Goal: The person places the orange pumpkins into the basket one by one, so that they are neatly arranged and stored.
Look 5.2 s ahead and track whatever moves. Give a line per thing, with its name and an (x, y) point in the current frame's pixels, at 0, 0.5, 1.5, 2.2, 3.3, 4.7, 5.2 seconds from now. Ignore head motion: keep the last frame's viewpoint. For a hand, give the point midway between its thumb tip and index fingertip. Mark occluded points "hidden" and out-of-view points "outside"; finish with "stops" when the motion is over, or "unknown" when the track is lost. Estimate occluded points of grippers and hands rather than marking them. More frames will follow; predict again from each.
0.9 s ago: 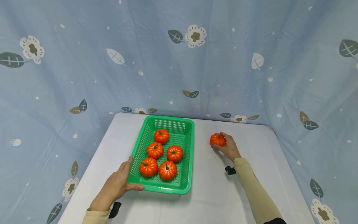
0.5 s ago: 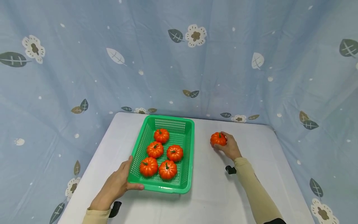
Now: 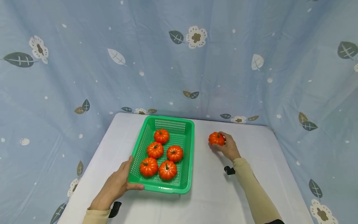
small orange pumpkin: (217, 139) (213, 136) (201, 133) (185, 131) (177, 136) stops
right hand: (216, 139) (212, 136) (199, 133) (182, 132) (173, 137) stops

